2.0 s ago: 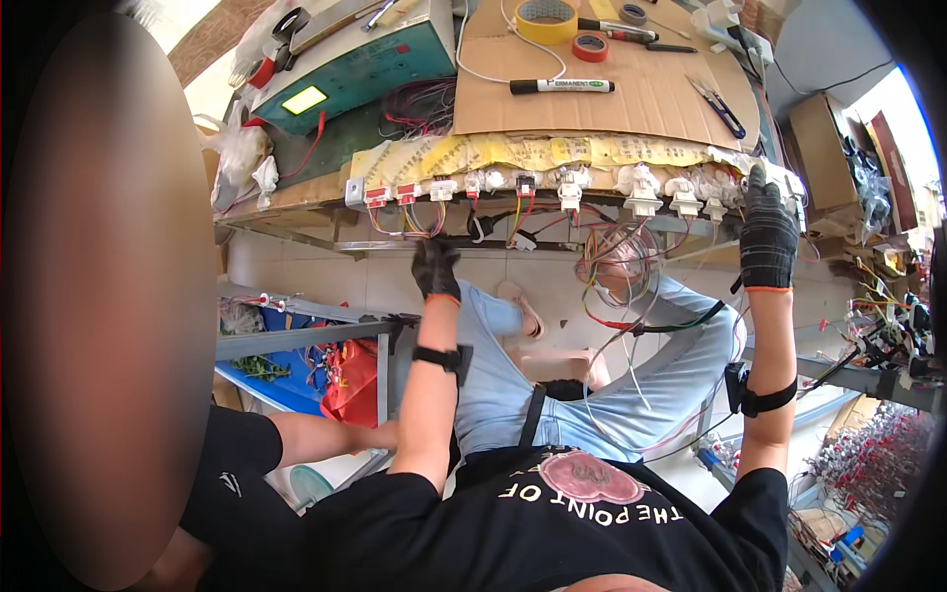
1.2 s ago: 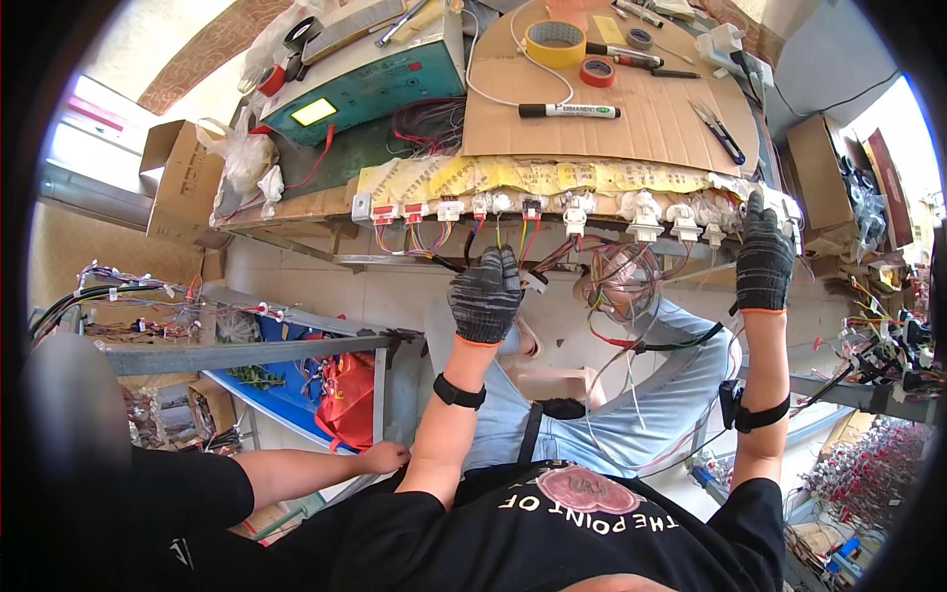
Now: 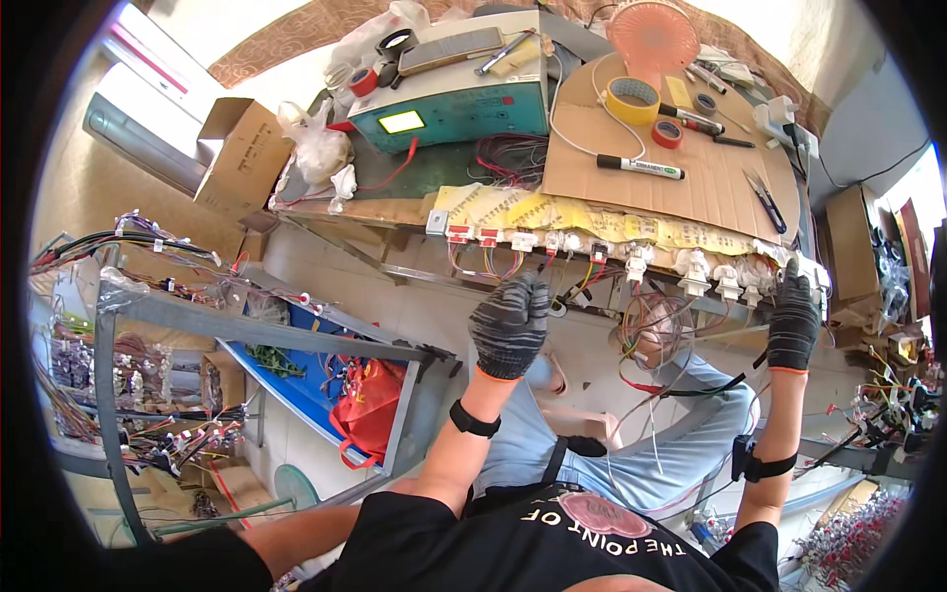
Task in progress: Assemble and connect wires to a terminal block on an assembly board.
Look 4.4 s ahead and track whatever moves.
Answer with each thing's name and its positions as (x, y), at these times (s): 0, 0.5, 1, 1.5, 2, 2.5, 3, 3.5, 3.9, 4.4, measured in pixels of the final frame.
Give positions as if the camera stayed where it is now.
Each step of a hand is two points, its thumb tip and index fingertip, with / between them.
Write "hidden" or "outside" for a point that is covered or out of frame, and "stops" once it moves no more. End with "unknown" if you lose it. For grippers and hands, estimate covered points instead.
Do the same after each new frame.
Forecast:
left hand: (538, 286)/(530, 274) (473, 305)/(435, 290) (569, 374)/(564, 352) (650, 507)/(685, 473) (617, 492)/(639, 464) (655, 473)/(663, 444) (689, 542)/(729, 511) (706, 542)/(717, 551) (713, 541)/(709, 539) (680, 524)/(707, 511)
right hand: (779, 302)/(794, 258) (738, 354)/(750, 340) (559, 396)/(556, 376) (551, 381)/(539, 383) (552, 391)/(540, 395) (734, 375)/(719, 351) (842, 395)/(847, 384) (531, 487)/(545, 474) (557, 492)/(568, 484) (722, 343)/(725, 337)

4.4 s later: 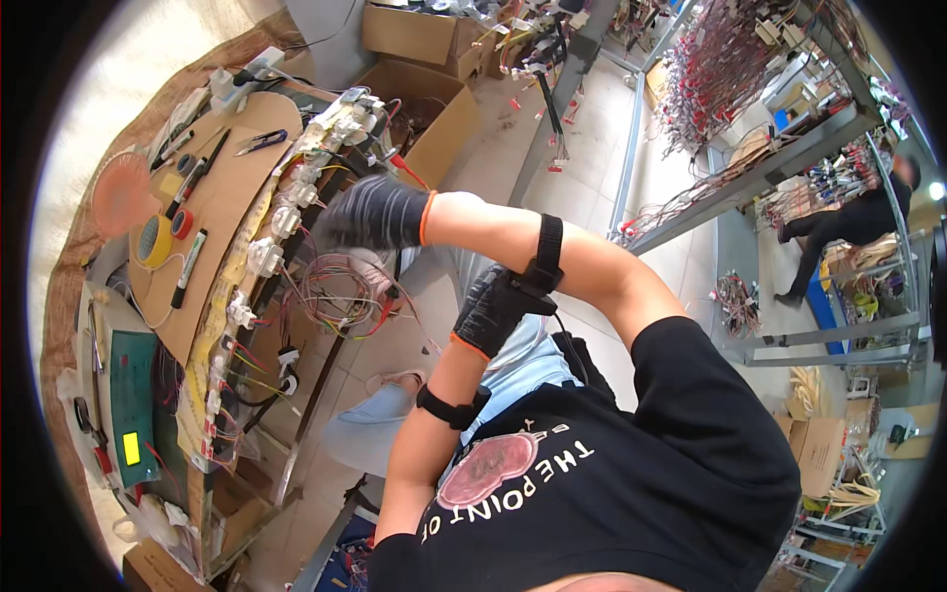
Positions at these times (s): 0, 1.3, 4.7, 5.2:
left hand: (549, 310)/(544, 276) (535, 267)/(531, 254) (477, 330)/(470, 332) (509, 364)/(506, 355)
right hand: (336, 245)/(334, 238) (476, 205)/(478, 201) (444, 318)/(427, 296) (408, 392)/(397, 391)

